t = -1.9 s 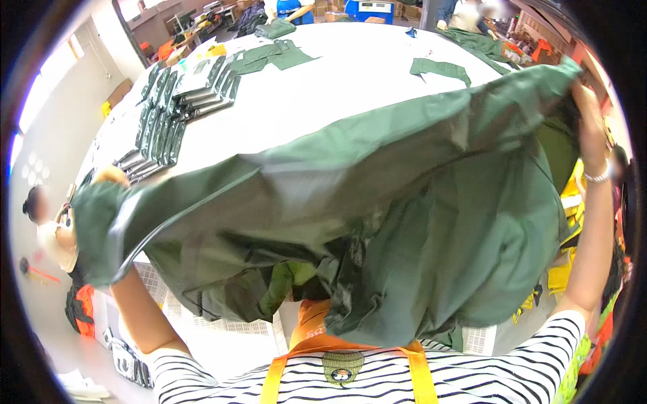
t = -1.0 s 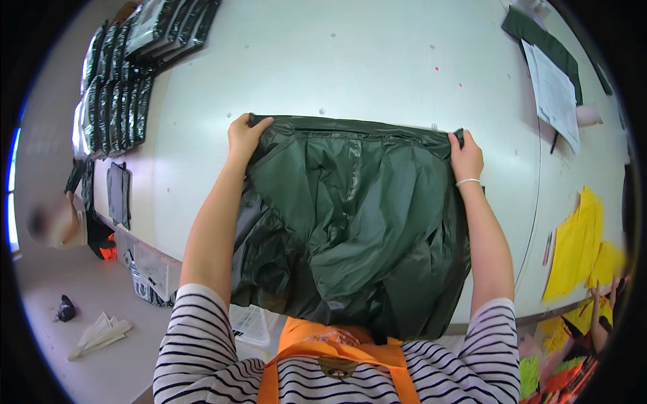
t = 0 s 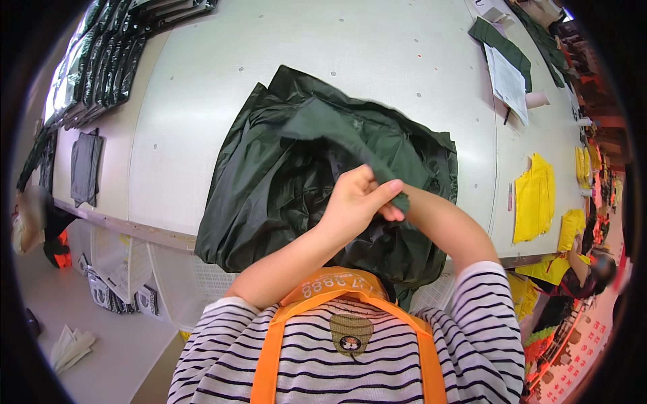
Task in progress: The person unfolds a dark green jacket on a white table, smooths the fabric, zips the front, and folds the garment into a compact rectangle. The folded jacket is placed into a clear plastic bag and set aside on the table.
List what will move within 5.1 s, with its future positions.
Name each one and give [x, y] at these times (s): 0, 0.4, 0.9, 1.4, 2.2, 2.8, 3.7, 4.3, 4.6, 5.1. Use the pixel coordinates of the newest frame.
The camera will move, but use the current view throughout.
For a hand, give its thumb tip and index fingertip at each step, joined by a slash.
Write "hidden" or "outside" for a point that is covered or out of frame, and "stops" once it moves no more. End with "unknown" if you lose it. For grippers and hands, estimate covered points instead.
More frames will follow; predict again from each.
dark green jacket: [329, 182] [345, 184] [356, 185] [339, 183] [339, 182] [343, 179] [334, 171] [337, 177] [341, 175] [338, 179]
left hand: [394, 186]/[395, 185] [281, 167]/[271, 140] [324, 150]/[314, 140] [341, 197]/[338, 191] [285, 113]/[278, 111] [350, 202]/[353, 176] [272, 126]/[265, 123] [346, 156]/[357, 139] [348, 149]/[362, 131] [356, 150]/[358, 135]
right hand: [357, 206]/[358, 207] [414, 186]/[412, 167] [437, 154]/[439, 150] [437, 138]/[437, 138] [349, 188]/[350, 181] [355, 173]/[362, 152] [424, 154]/[429, 150] [373, 149]/[368, 144] [377, 117]/[377, 102] [365, 174]/[371, 145]

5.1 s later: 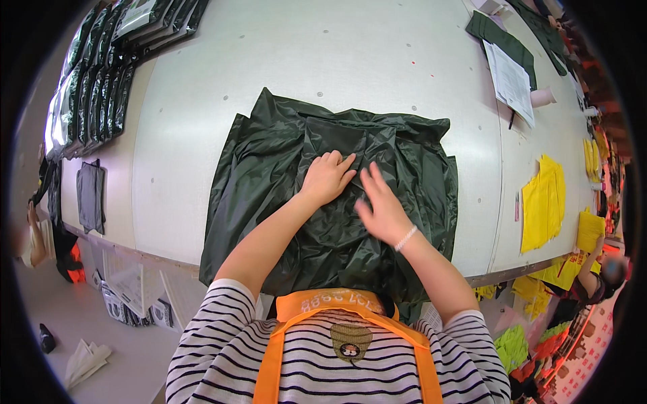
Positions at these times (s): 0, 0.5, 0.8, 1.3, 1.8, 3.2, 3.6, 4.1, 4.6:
dark green jacket: [332, 207] [335, 209] [338, 206] [337, 210] [338, 210] [338, 206] [336, 200] [338, 199] [343, 198]
left hand: [352, 173]/[354, 156] [356, 180]/[349, 153] [328, 200]/[327, 194] [338, 192]/[340, 179] [334, 170]/[337, 159] [318, 116]/[325, 104] [307, 100]/[305, 99] [366, 149]/[365, 119] [385, 151]/[385, 120]
right hand: [359, 203]/[365, 170] [357, 177]/[363, 184] [352, 186]/[360, 172] [345, 175]/[351, 170] [346, 167]/[348, 166] [351, 147]/[348, 138] [352, 121]/[352, 108] [372, 125]/[375, 112] [403, 133]/[399, 127]

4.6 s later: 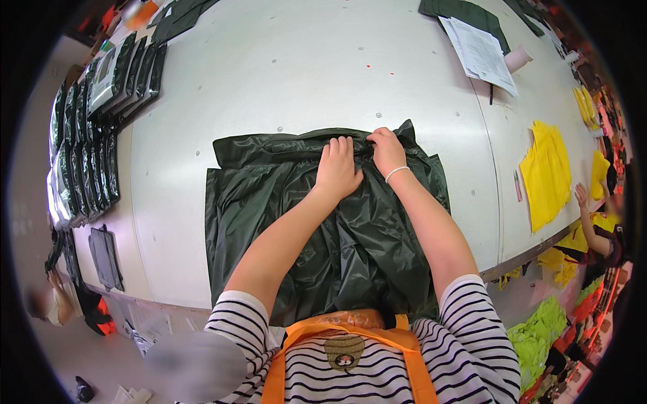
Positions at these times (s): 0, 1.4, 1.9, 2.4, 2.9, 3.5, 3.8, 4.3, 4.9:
left hand: [359, 167]/[352, 136] [360, 155]/[347, 149] [352, 141]/[342, 143] [367, 149]/[363, 145] [368, 143]/[362, 143] [294, 146]/[291, 147] [285, 147]/[280, 151] [286, 147]/[281, 150] [291, 147]/[284, 151]
right hand: [375, 143]/[369, 138] [367, 148]/[367, 142] [381, 143]/[382, 139] [379, 147]/[380, 143] [380, 148]/[382, 144] [390, 154]/[394, 152] stops

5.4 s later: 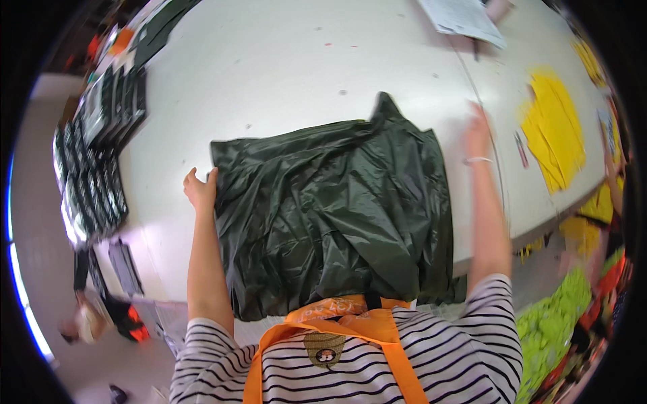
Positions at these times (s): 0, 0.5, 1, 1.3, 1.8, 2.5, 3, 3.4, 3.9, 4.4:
dark green jacket: [334, 214] [319, 216] [294, 245] [294, 258] [292, 265] [324, 210] [342, 214] [354, 233] [355, 240] [356, 242]
pink thread snips: [522, 149] [496, 131] [150, 295] [139, 324] [149, 340] [390, 116] [433, 118] [471, 148] [453, 166] [470, 172]
left hand: [218, 168]/[198, 168] [216, 185]/[213, 179] [199, 226]/[204, 219] [199, 246]/[203, 236] [210, 252]/[208, 244] [209, 221]/[178, 211] [357, 86]/[352, 89] [395, 134]/[387, 134] [383, 141]/[382, 139] [381, 143]/[383, 145]
right hand: [467, 122]/[469, 109] [497, 138]/[497, 132] [225, 224]/[221, 208] [206, 245]/[203, 232] [213, 254]/[212, 245] [399, 115]/[405, 104] [395, 129]/[399, 124] [416, 134]/[414, 117] [402, 141]/[404, 135] [416, 138]/[417, 134]

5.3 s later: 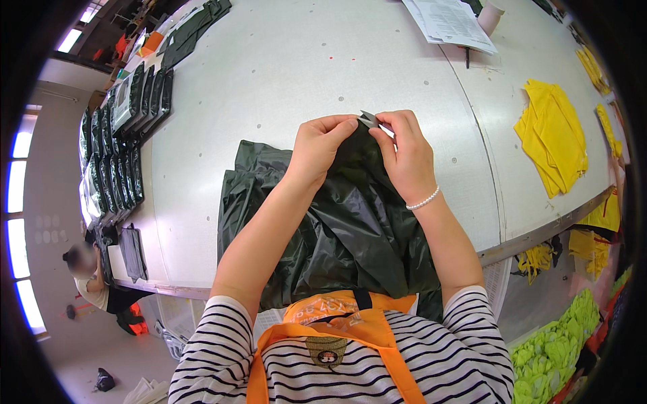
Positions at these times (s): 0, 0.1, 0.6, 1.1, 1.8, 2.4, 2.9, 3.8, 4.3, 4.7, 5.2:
dark green jacket: [339, 227] [339, 228] [334, 215] [318, 220] [291, 368] outside [235, 375] [288, 178] [280, 185] [265, 193] [253, 207]
pink thread snips: [375, 123] [375, 124] [467, 117] [510, 153] stops
left hand: [353, 122]/[358, 120] [354, 123]/[358, 120] [299, 139]/[295, 126] [325, 213]/[323, 213] outside outside unknown
right hand: [373, 130]/[382, 122] [373, 130]/[381, 123] [467, 119]/[469, 120] [412, 183]/[414, 178] [318, 248]/[304, 231] unknown

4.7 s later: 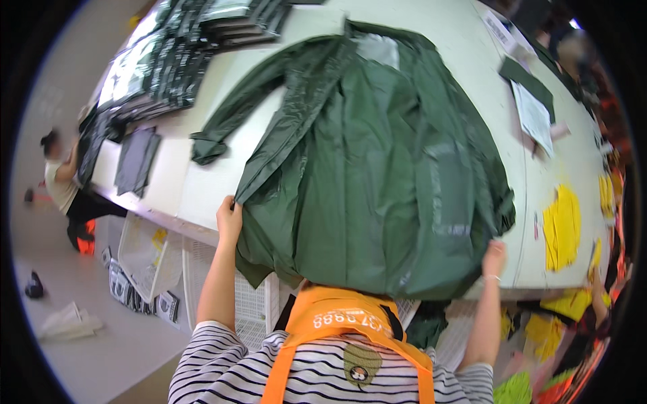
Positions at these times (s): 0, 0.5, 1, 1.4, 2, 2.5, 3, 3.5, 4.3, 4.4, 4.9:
dark green jacket: [359, 167] [370, 173] [368, 175] [375, 169] [375, 176] [368, 180] [373, 168] [376, 164] [380, 181] [379, 182] [385, 181]
left hand: [239, 201]/[235, 198] [336, 239]/[331, 231] [344, 243]/[337, 238] [342, 239]/[337, 230] [341, 236]/[336, 228] [344, 244]/[339, 243] [332, 245]/[346, 248] [350, 245]/[352, 245] [382, 246]/[384, 246] [385, 248]/[386, 247] [391, 248]/[393, 250]
right hand: [494, 242]/[493, 245] [381, 271]/[384, 263] [454, 253]/[456, 236] [471, 280]/[477, 273] [479, 329]/[487, 324] [348, 233]/[354, 235] [347, 241]/[351, 246] [434, 244]/[446, 228] [404, 246]/[405, 234] [399, 247]/[401, 231] [410, 264]/[417, 266]

